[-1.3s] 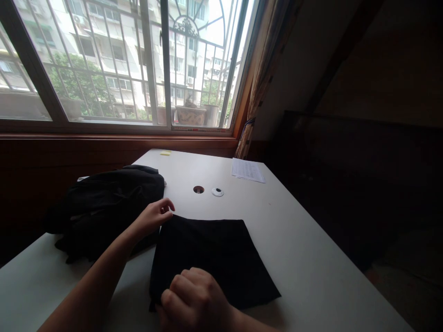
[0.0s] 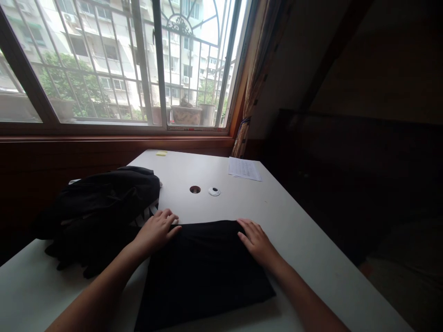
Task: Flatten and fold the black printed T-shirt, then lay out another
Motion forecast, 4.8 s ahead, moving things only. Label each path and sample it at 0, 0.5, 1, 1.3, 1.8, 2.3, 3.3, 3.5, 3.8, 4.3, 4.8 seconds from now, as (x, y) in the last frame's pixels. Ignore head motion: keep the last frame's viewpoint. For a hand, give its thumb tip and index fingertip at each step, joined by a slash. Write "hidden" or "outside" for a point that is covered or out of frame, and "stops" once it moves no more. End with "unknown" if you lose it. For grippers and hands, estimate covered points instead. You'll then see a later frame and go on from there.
folded black T-shirt: (205, 267) (205, 271) (207, 268) (213, 267) (213, 265) (213, 265) (213, 265) (213, 265) (213, 264) (212, 256) (208, 253)
left hand: (180, 227)/(181, 221) (179, 224)/(175, 226) (176, 218)/(175, 220) (195, 232)/(202, 225) (203, 247)/(205, 224) (191, 229)/(190, 215) (200, 254)/(212, 237) (201, 248)/(208, 228) (199, 242)/(203, 223) (186, 228)/(194, 218) (178, 225)/(186, 215)
right hand: (241, 233)/(236, 220) (242, 229)/(241, 231) (247, 229)/(246, 232) (251, 229)/(245, 229) (223, 248)/(219, 228) (240, 234)/(238, 224) (247, 229)/(250, 229) (249, 235)/(248, 219) (252, 240)/(248, 216) (243, 248)/(245, 250) (231, 287)/(225, 279)

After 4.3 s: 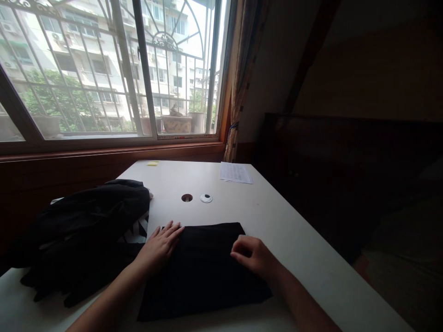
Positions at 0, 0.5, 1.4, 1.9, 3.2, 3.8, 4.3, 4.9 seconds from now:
folded black T-shirt: (204, 267) (200, 264) (210, 246) (214, 254) (222, 255) (217, 267) (218, 265) (245, 258)
left hand: (177, 240)/(185, 228) (169, 237)/(177, 226) (178, 244)/(183, 234) (174, 266)/(188, 242) (188, 269)/(194, 272) (192, 263)/(200, 261) (186, 269)/(199, 246) (184, 264)/(196, 240)
right hand: (233, 255)/(236, 257) (223, 299)/(217, 290) (238, 236)/(239, 229) (247, 241)/(245, 228) (234, 242)/(230, 231) (230, 258)/(221, 253) (239, 238)/(236, 228) (260, 236)/(258, 222)

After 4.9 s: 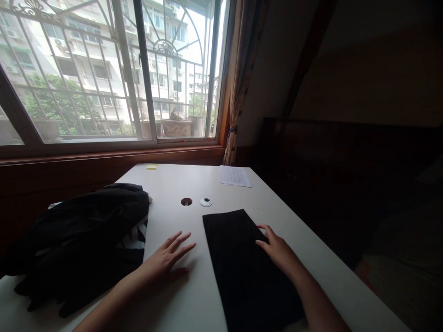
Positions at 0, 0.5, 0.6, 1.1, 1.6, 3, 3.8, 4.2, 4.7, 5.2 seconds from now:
folded black T-shirt: (246, 264) (273, 257) (274, 258) (291, 245) (298, 245) stops
black T-shirt with large white letters: (83, 220) (83, 220) (83, 220) (83, 220) (83, 220) (81, 223) (81, 225) (120, 240) (152, 263) (174, 242)
left hand: (184, 271)/(196, 245) (185, 270)/(195, 252) (185, 270)/(195, 251) (184, 269)/(194, 252) (183, 271)/(195, 252) (116, 221)/(115, 212) (107, 221)/(106, 218) (171, 264)/(180, 262) unknown
right hand: (260, 240)/(258, 227) (248, 245)/(251, 230) (233, 255)/(237, 236) (262, 242)/(254, 228) (277, 241)/(269, 226) (250, 242)/(243, 233) (250, 243)/(242, 238) (244, 245)/(236, 244) (226, 288)/(220, 274) (265, 227)/(264, 224)

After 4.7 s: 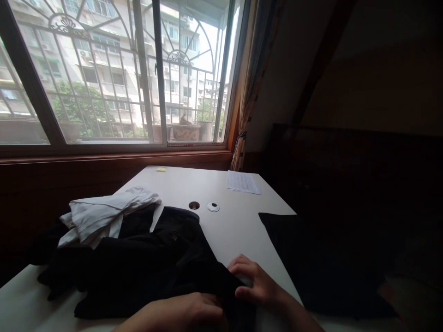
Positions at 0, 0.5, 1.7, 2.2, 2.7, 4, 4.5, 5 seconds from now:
black T-shirt with large white letters: (163, 264) (184, 244) (179, 266) (183, 274) (192, 281) (221, 276) (225, 273) (230, 275)
right hand: (236, 297)/(229, 282) (276, 236)/(274, 234) (240, 292)/(229, 289) (227, 233)/(223, 231) (226, 251)/(210, 244) (297, 234)/(296, 233) (312, 237)/(308, 235) (330, 242)/(325, 238)

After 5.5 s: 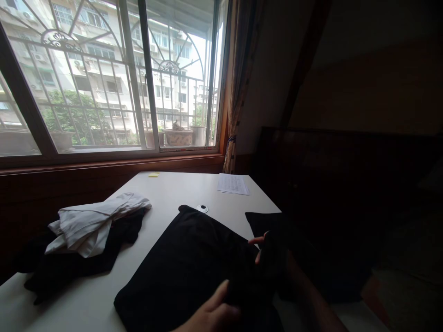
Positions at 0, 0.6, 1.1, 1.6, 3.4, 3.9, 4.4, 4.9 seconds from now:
black T-shirt with large white letters: (201, 271) (194, 289) (190, 278) (187, 266) (191, 264) stops
left hand: (241, 317)/(243, 283) (136, 288)/(142, 280) unknown
right hand: (268, 236)/(252, 242) (244, 318)/(233, 322) unknown

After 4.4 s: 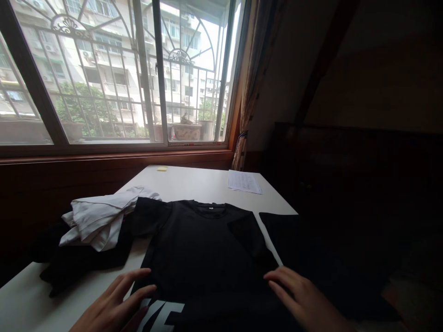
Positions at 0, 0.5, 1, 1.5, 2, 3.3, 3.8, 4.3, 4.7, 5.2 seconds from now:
black T-shirt with large white letters: (206, 267) (206, 267) (206, 267) (208, 269) (213, 266) (208, 257) (208, 254) (210, 263) (208, 275) (212, 285)
right hand: (270, 285)/(261, 280) (234, 273)/(232, 252) (252, 234)/(253, 220) (254, 221)/(253, 218) (271, 209)/(271, 205) (228, 208)/(231, 205) (229, 203)/(229, 200) (235, 209)/(235, 209) (240, 215)/(239, 214) (242, 218)/(241, 218)

